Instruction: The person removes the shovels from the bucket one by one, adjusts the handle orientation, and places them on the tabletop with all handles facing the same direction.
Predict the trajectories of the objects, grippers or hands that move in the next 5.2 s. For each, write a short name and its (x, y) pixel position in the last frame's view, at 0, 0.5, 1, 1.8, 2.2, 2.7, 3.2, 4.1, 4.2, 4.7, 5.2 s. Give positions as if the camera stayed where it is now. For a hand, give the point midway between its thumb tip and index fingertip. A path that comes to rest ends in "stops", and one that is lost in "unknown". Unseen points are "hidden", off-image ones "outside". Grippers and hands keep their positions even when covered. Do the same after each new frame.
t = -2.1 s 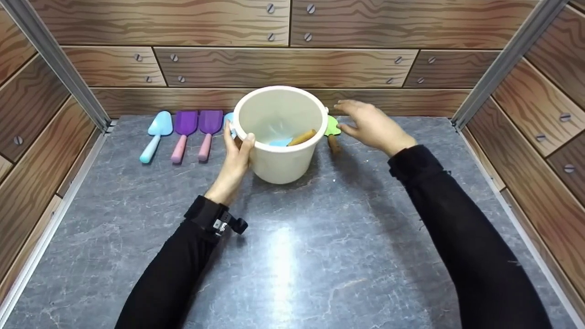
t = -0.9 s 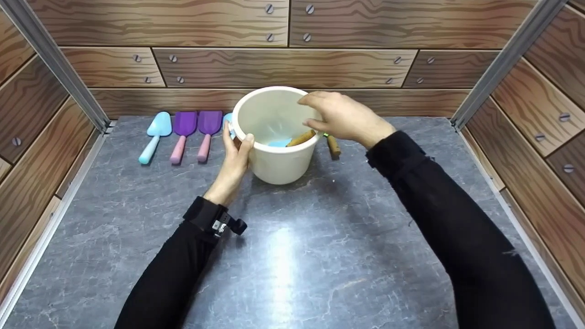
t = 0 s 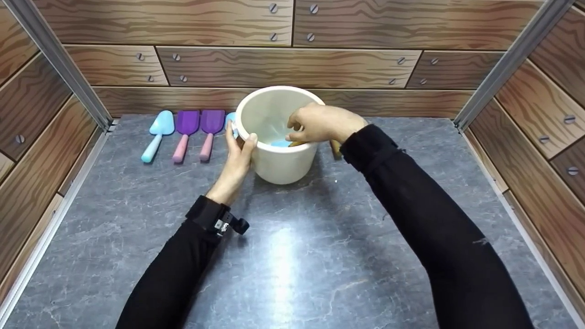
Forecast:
light blue shovel: (282, 143) (282, 143) (285, 145) (289, 143) (285, 137) (278, 131) (277, 130) (282, 123) (283, 122) (290, 115) (296, 102)
right hand: (297, 140) (295, 149) (299, 155) (303, 149) (300, 136) (290, 125) (290, 122) (300, 112) (302, 111) (309, 103) (317, 94)

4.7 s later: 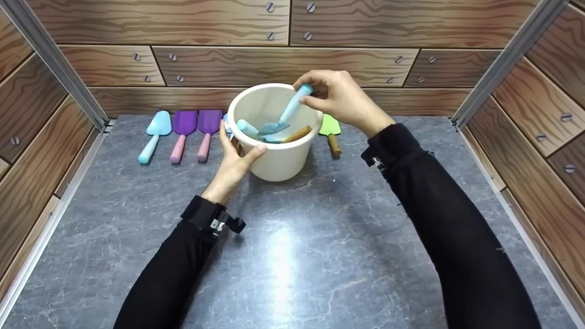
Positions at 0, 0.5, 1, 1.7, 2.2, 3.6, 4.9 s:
light blue shovel: (287, 114) (294, 102) (299, 100) (308, 91) (317, 87) (346, 103) (358, 123)
right hand: (306, 103) (314, 93) (320, 94) (335, 88) (344, 89) (366, 110) (375, 130)

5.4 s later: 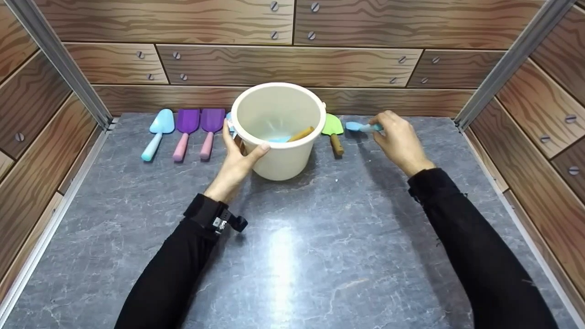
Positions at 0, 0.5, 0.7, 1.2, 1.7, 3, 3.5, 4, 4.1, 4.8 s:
right hand: (379, 134) (379, 137) (376, 140) (371, 148) (367, 155) (363, 152) (361, 135) (355, 122) (354, 120) (337, 108)

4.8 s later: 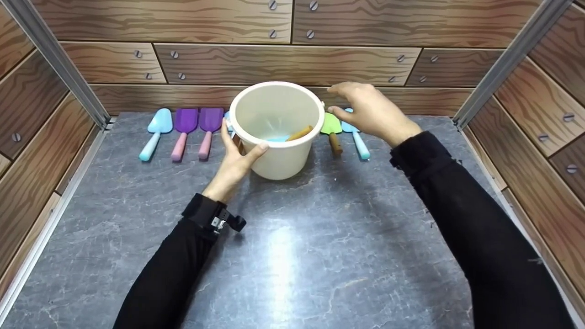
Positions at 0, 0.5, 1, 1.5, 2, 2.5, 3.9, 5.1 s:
green shovel with wooden handle: (299, 134) (299, 134) (299, 134) (296, 136) (293, 137) (291, 139) (286, 135) (293, 127)
right hand: (335, 107) (313, 110) (298, 119) (289, 136) (296, 146) (301, 146) (297, 138) (307, 119)

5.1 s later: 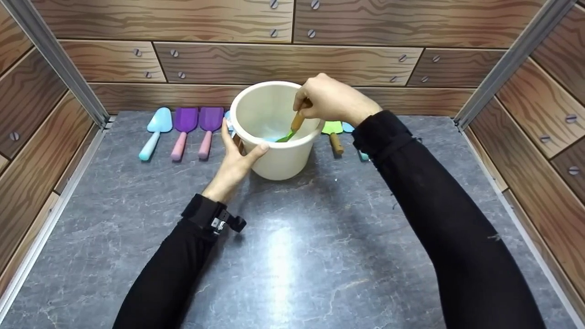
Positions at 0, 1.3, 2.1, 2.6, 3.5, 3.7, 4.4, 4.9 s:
green shovel with wooden handle: (294, 127) (301, 105) (310, 89) (325, 81) (347, 83) (352, 86) (366, 101) (370, 110)
right hand: (308, 119) (320, 100) (337, 82) (354, 78) (376, 85) (380, 89) (390, 105) (392, 113)

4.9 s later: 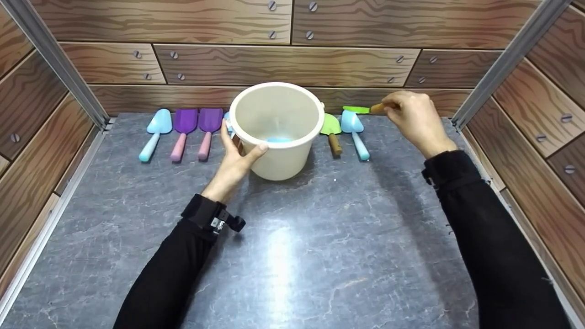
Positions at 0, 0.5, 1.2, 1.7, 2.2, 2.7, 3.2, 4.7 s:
green shovel with wooden handle: (368, 111) (377, 115) (385, 123) (386, 127) (385, 131) (383, 135) (379, 135) (373, 126)
right hand: (390, 113) (399, 117) (403, 125) (403, 130) (400, 140) (390, 146) (393, 157) (380, 132)

